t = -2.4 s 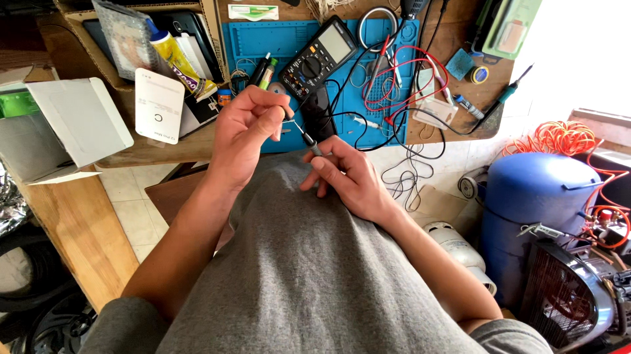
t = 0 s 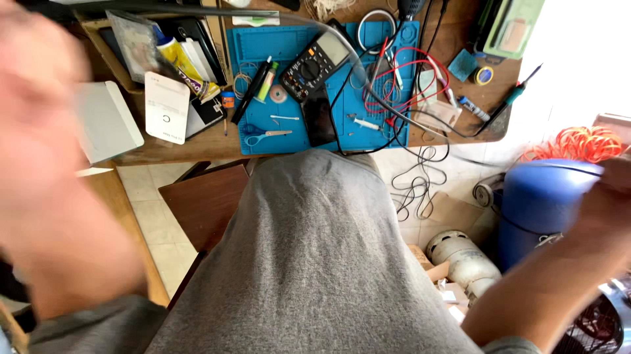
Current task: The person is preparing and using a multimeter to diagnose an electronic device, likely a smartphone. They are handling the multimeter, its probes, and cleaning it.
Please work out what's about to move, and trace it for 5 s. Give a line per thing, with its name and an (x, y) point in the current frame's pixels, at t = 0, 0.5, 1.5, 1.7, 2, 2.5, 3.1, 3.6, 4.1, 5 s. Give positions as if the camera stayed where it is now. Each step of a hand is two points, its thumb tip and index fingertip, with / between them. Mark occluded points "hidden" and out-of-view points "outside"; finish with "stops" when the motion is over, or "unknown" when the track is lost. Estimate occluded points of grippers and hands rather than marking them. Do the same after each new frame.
black test lead with probe: (370, 88) (335, 177) (557, 167) (556, 173) (536, 163) (509, 162) (538, 161) (450, 238) (421, 170) (392, 164)
red test lead with probe: (399, 84) (399, 84) (399, 84) (399, 84) (410, 88) (409, 82) (421, 26) (456, 194) (299, 133) (348, 181)
left hand: (33, 51)/(9, 42) (303, 233)/(307, 226) (406, 84)/(404, 83) (408, 111)/(404, 98) (417, 128)/(409, 114) (417, 103)/(410, 102) (372, 41)/(412, 20) (561, 287)/(522, 306) (158, 162)/(163, 98) (331, 218)/(330, 199)
right hand: (618, 154)/outside (325, 185)/(324, 141) (550, 166)/(524, 191) (549, 173)/(529, 199) (524, 158)/(517, 187) (491, 152)/(479, 176) (524, 153)/(518, 183) (435, 228)/(404, 200) (434, 146)/(451, 165) (373, 168)/(366, 154)

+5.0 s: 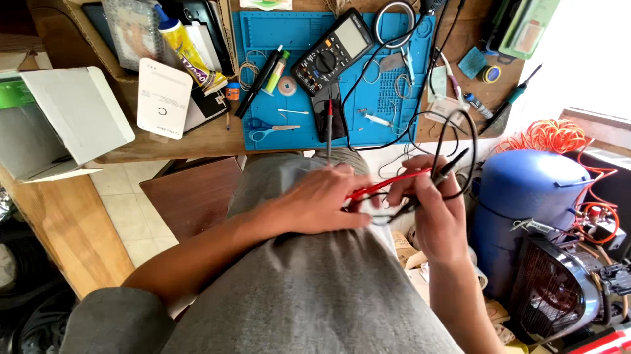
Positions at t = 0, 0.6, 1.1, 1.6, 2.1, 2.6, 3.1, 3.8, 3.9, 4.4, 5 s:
black digital multimeter: (332, 53) (332, 53) (329, 51) (338, 90) (234, 151) (169, 138) (102, 164) (180, 183) (185, 183) (213, 191) (218, 191)
black test lead with probe: (439, 172) (319, 173) (97, 157) (127, 90) (173, 102) (111, 85) (69, 80) (155, 95) (157, 94) (181, 103) (183, 106)
red test lead with probe: (380, 185) (311, 147) (83, 134) (134, 71) (187, 110) (132, 79) (155, 124) (188, 114) (193, 113) (209, 116) (206, 118)
black smartphone: (329, 112) (329, 112) (329, 112) (329, 112) (329, 112) (316, 124) (327, 108) stops
white tape ring: (395, 25) (395, 25) (395, 25) (395, 25) (395, 25) (395, 25) (395, 25) (395, 25) (393, 29) (385, 44) (384, 46)
left hand: (377, 228)/(368, 206) (307, 206)/(300, 198) (173, 177)/(180, 182) (203, 125)/(191, 135) (197, 135)/(202, 125) (117, 113)/(144, 100) (35, 136)/(82, 112) (135, 152)/(183, 160) (142, 152)/(190, 154) (171, 162)/(209, 147) (178, 164)/(207, 143)
right hand: (420, 177)/(407, 160) (409, 126)/(402, 114) (318, 46)/(349, 62) (330, 107)/(341, 85) (285, 107)/(281, 110) (304, 127)/(311, 120) (328, 106)/(345, 96) (405, 33)/(417, 38) (401, 32)/(418, 36) (400, 32)/(407, 43) (392, 57)/(406, 49)

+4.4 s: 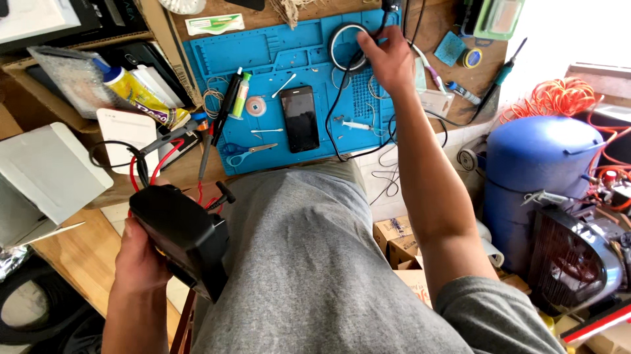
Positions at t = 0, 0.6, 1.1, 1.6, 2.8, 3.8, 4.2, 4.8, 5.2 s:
black digital multimeter: (182, 239) (189, 237) (193, 236) (198, 233) (205, 228) (195, 224) (186, 226) (169, 231) (198, 229)
black test lead with probe: (133, 157) (137, 158) (133, 159) (142, 149) (155, 143) (127, 152) (116, 156) (98, 165) (140, 161)
red test lead with probe: (163, 167) (162, 167) (159, 170) (163, 164) (171, 163) (147, 170) (134, 174) (118, 180) (156, 176)
white tape ring: (350, 47) (350, 49) (346, 90) stops
left hand: (130, 222)/(173, 193) (139, 222)/(173, 187) (144, 212)/(174, 195) (150, 217)/(187, 191) (162, 214)/(190, 183) (149, 208)/(171, 179) (138, 215)/(159, 200) (116, 218)/(148, 199) (155, 216)/(184, 202)
right hand: (363, 34)/(375, 41) (360, 59)/(374, 49) (350, 81)/(361, 68) (333, 43)/(346, 39) (338, 36)/(339, 37) (334, 48)/(338, 32) (317, 43)/(324, 33) (347, 54)/(313, 72) (385, 50)/(383, 40)

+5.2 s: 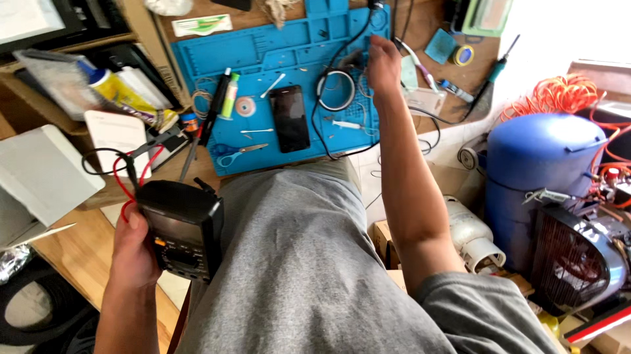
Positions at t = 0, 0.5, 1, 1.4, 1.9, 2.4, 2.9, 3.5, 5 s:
black digital multimeter: (181, 229) (193, 226) (193, 231) (188, 239) (129, 261) (146, 262) (171, 244) (175, 236) (197, 217)
black test lead with probe: (121, 162) (135, 156) (133, 155) (124, 169) (61, 206) (86, 199) (102, 181) (114, 172) (132, 154)
red test lead with probe: (138, 177) (149, 172) (147, 172) (141, 189) (86, 207) (107, 209) (123, 200) (129, 190) (151, 173)
blue-handled scissors: (238, 152) (238, 152) (238, 152) (238, 152) (236, 155) (262, 118) (279, 52) (286, 52) (286, 52)
left hand: (136, 217)/(168, 203) (149, 213)/(177, 199) (151, 217)/(172, 193) (142, 230)/(176, 203) (71, 264)/(101, 238) (99, 251)/(123, 228) (131, 236)/(152, 204) (143, 221)/(160, 196) (177, 203)/(177, 199)
right hand: (373, 48)/(371, 38) (363, 40)/(376, 30) unknown

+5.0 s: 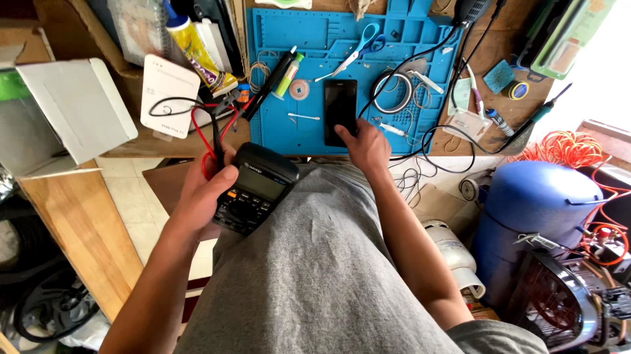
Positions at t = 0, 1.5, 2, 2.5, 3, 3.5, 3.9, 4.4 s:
black digital multimeter: (253, 190) (340, 68) (338, 62) (336, 68) stops
black test lead with probe: (200, 112) (256, 104) (284, 127) (318, 97) (323, 86) stops
red test lead with probe: (215, 136) (249, 114) (288, 128) (293, 120) (315, 141) (333, 152) (331, 156) (333, 146)
black smartphone: (340, 113) (366, 128) stops
left hand: (235, 172)/(231, 168) (275, 130)/(275, 122) (283, 117)/(291, 100) (305, 142)/(319, 134) (283, 145)/(281, 130) (268, 157)/(260, 155) (277, 150)/(274, 156) (303, 113)/(294, 103)
right hand: (334, 129)/(353, 137) (338, 71)/(345, 83) (343, 85)/(343, 88) (345, 107)/(331, 123) (348, 118)/(343, 139) (406, 132)/(386, 148) (401, 141)/(388, 165) (371, 145)/(371, 144)

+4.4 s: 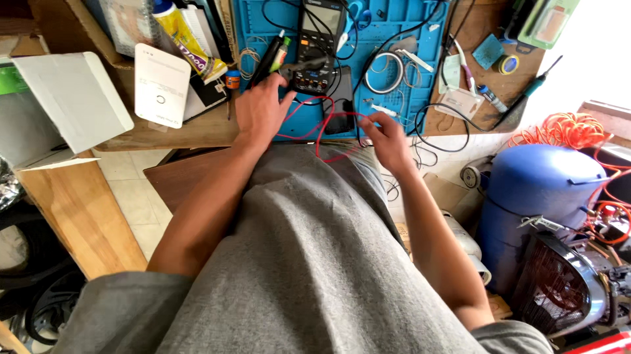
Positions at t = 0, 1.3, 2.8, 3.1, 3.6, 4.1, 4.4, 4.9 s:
black test lead with probe: (308, 65) (308, 54) (312, 80) (311, 79) (314, 105) (318, 115) stops
red test lead with probe: (323, 128) (314, 115) (344, 107) (344, 106) (345, 95) stops
left hand: (292, 96)/(282, 87) (256, 121)/(257, 115) (283, 81)/(295, 72) (285, 80)/(298, 73) (300, 93)/(303, 87) (304, 100)/(307, 93) (306, 103)/(311, 96) (303, 105)/(311, 98)
right hand: (361, 124)/(361, 124) (357, 91)/(360, 86) (380, 92)/(378, 81) (372, 96)/(375, 92) (321, 126)/(333, 117) (325, 130)/(335, 123) (322, 129)/(331, 120) (325, 126)/(322, 114)

